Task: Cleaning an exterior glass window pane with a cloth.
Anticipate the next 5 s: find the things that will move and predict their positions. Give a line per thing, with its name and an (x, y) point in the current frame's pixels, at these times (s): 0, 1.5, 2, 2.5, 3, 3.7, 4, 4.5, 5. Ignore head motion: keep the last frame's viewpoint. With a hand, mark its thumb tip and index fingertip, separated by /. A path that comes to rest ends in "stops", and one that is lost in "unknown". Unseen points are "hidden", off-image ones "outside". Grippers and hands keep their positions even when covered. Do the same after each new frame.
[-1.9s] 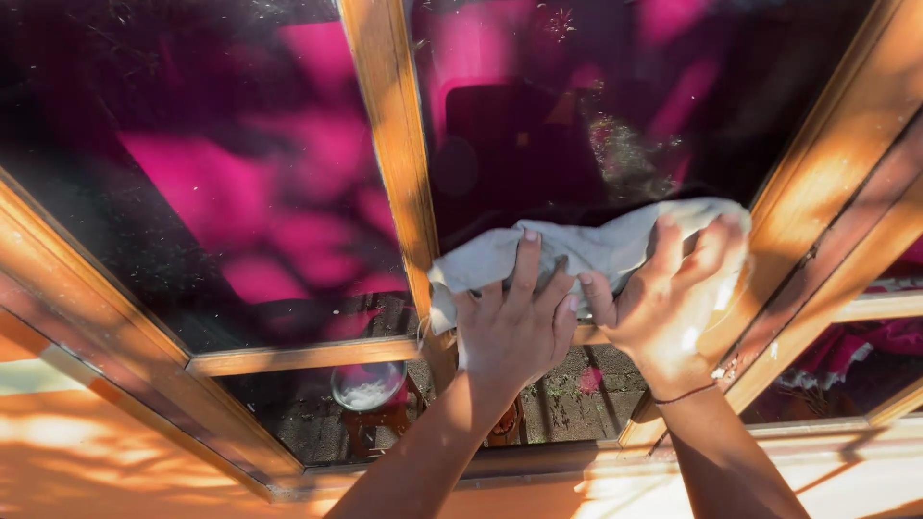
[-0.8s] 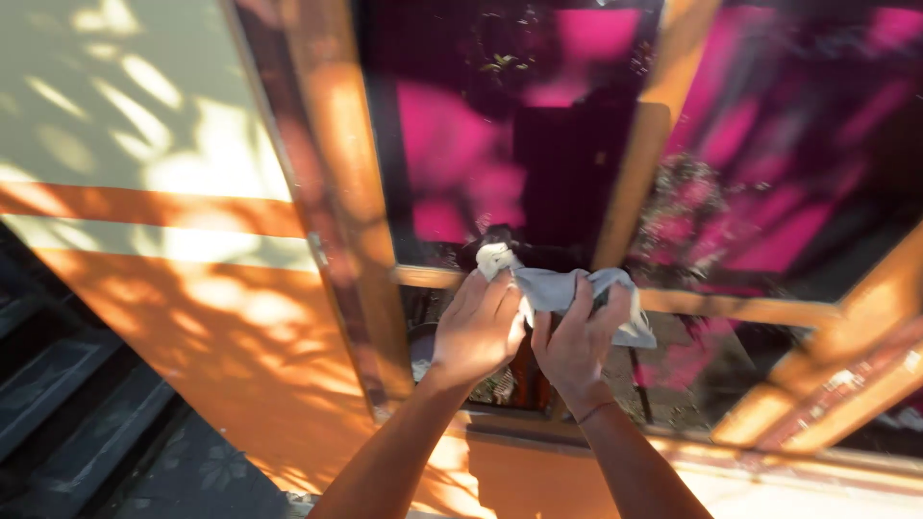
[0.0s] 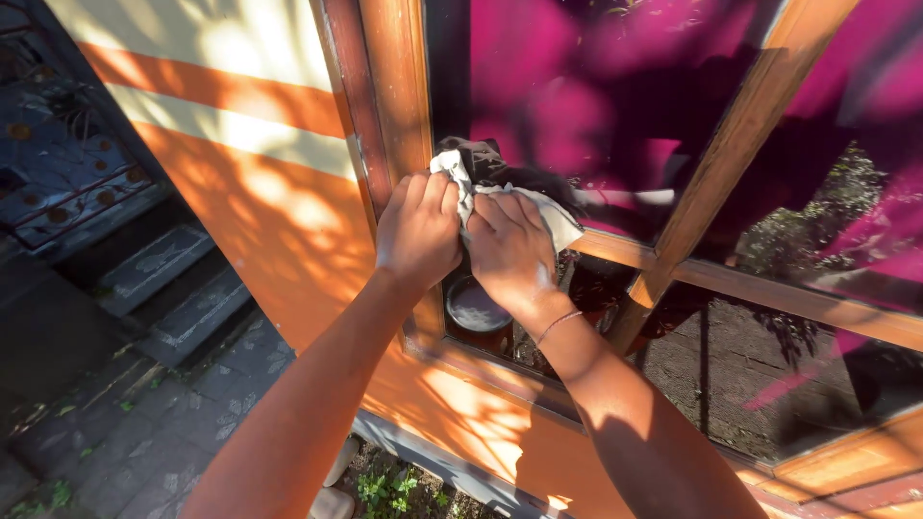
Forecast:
light grey cloth: (498, 199) outside outside outside outside outside outside outside outside
left hand: (452, 225)/(451, 201) outside outside outside outside outside outside outside (432, 517)/(440, 494)
right hand: (477, 236)/(474, 225) outside outside outside outside outside outside outside outside

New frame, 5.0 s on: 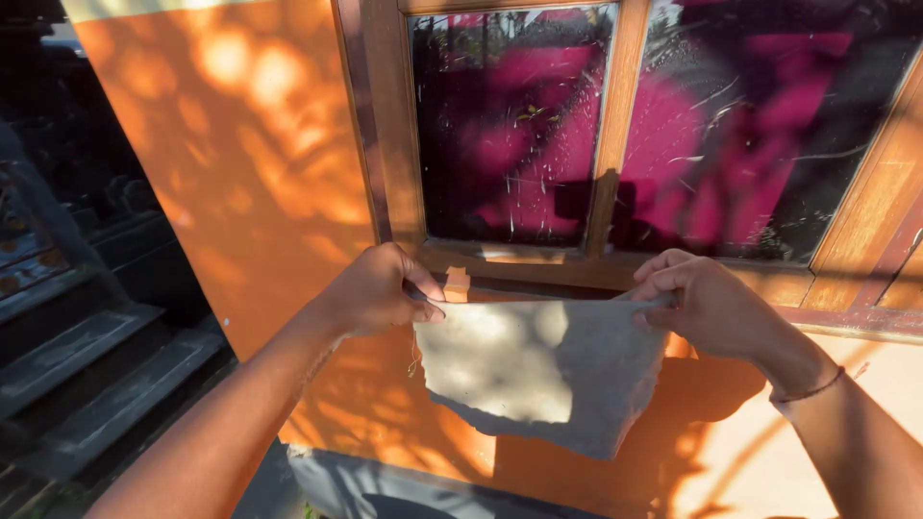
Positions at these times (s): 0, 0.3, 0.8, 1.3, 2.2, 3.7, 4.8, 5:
light grey cloth: (541, 368) (533, 206) (570, 131) (558, 130) (545, 97) (518, 122) (522, 238) (514, 237)
left hand: (433, 317)/(439, 296) (434, 124)/(436, 123) (543, 81)/(532, 50) (483, 88)/(484, 89) (534, 71)/(522, 13) (505, 86)/(485, 38) (512, 261)/(504, 223) (510, 252)/(495, 221)
right hand: (641, 322)/(635, 305) (635, 111)/(633, 104) (580, 73)/(586, 44) (574, 77)/(586, 50) (543, 66)/(587, 13) (518, 81)/(519, 55) (540, 247)/(542, 217) (546, 247)/(536, 227)

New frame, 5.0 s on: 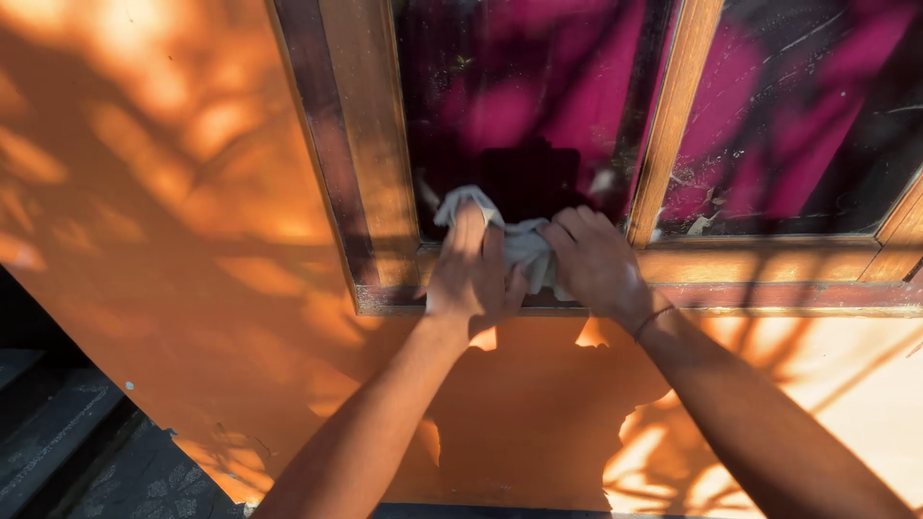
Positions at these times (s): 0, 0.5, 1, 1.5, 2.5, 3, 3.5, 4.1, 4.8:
light grey cloth: (519, 242) (513, 91) (517, 108) (504, 219) (560, 102) (561, 86) (563, 99) (554, 211) (552, 276)
right hand: (559, 250)/(545, 226) (514, 8)/(516, 4) (508, 34)/(514, 19) (511, 247)/(504, 197) (560, 29)/(599, 6) (583, 4)/outside (578, 106)/(637, 28) (562, 228)/(610, 169) (595, 250)/(593, 228)

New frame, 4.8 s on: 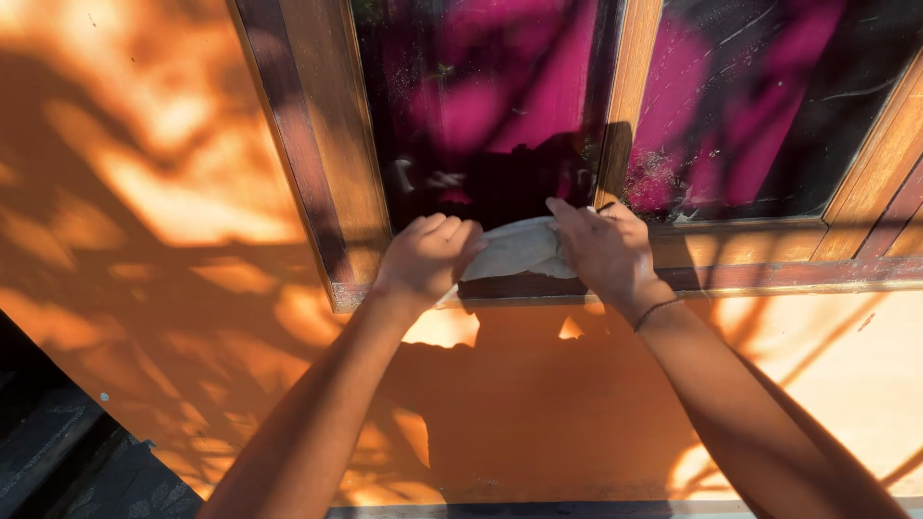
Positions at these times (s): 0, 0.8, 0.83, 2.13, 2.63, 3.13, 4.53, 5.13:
light grey cloth: (516, 249) (467, 60) (468, 56) (439, 73) (515, 109) (529, 231) outside (508, 91)
left hand: (479, 240)/(467, 237) (396, 20)/(399, 5) (392, 18)/(400, 3) (523, 123)/(452, 60) (555, 167)/(544, 102) (517, 282)/(520, 240) (488, 44)/outside (514, 165)/(516, 95)
right hand: (556, 225)/(554, 204) (488, 44)/(503, 60) (488, 44)/(503, 60) (470, 43)/(458, 32) (574, 120)/(563, 86) (555, 257)/(545, 235) outside (532, 140)/(530, 72)

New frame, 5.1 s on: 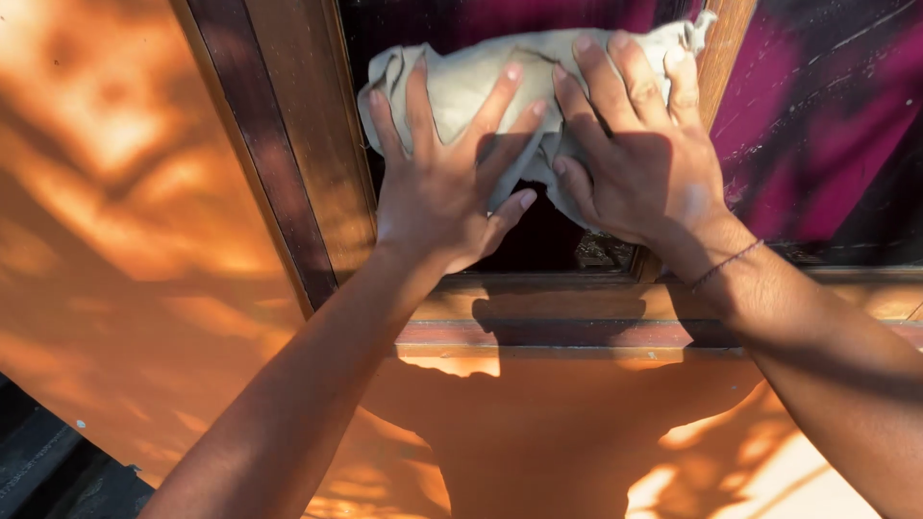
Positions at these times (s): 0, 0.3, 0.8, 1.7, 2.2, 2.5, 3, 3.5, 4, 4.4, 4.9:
light grey cloth: (531, 101) (535, 204) (532, 299) outside outside outside (853, 213) (797, 251) outside outside outside
left hand: (534, 196)/(541, 107) (519, 273)/(535, 211) (518, 330)/(519, 302) outside outside unknown
right hand: (559, 165)/(562, 76) (560, 259)/(567, 193) (599, 294)/(582, 275) outside outside outside (835, 184)/(862, 113) (729, 201)/(746, 122) outside outside (920, 232)/outside

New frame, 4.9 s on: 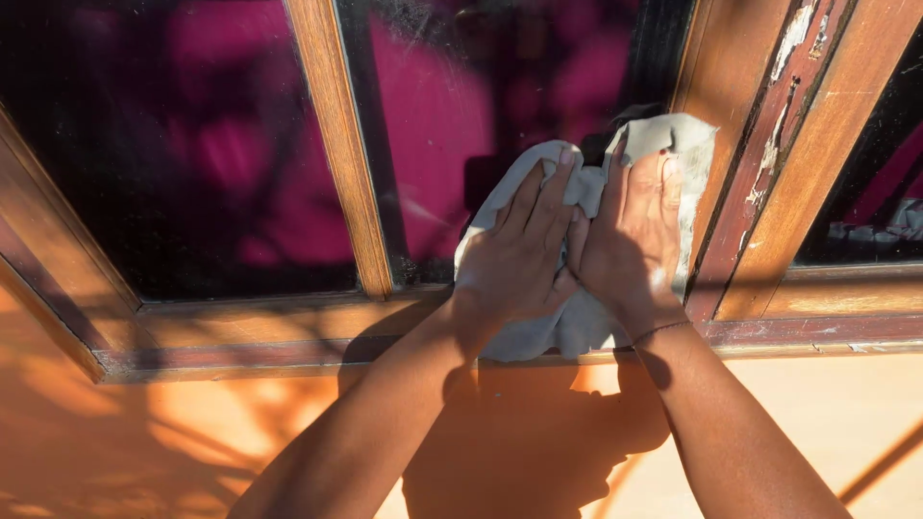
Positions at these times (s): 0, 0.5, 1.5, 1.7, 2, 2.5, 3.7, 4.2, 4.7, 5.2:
light grey cloth: (584, 238) (571, 283) (483, 253) (487, 244) (483, 248) (462, 110) (508, 227) (497, 257) (420, 124) (553, 103)
left hand: (570, 263)/(565, 200) (563, 334)/(554, 282) (478, 265)/(444, 175) (482, 262)/(445, 169) (481, 270)/(446, 161) (450, 66)/outside (495, 224)/(479, 186) (501, 232)/(481, 160) (417, 81)/outside (552, 43)/outside
right hand: (574, 216)/(625, 151) (575, 301)/(591, 258) (494, 233)/(513, 186) (493, 252)/(517, 186) (491, 268)/(516, 200) (450, 45)/outside (536, 181)/(514, 157) (517, 207)/(510, 191) (383, 73)/outside (576, 21)/outside

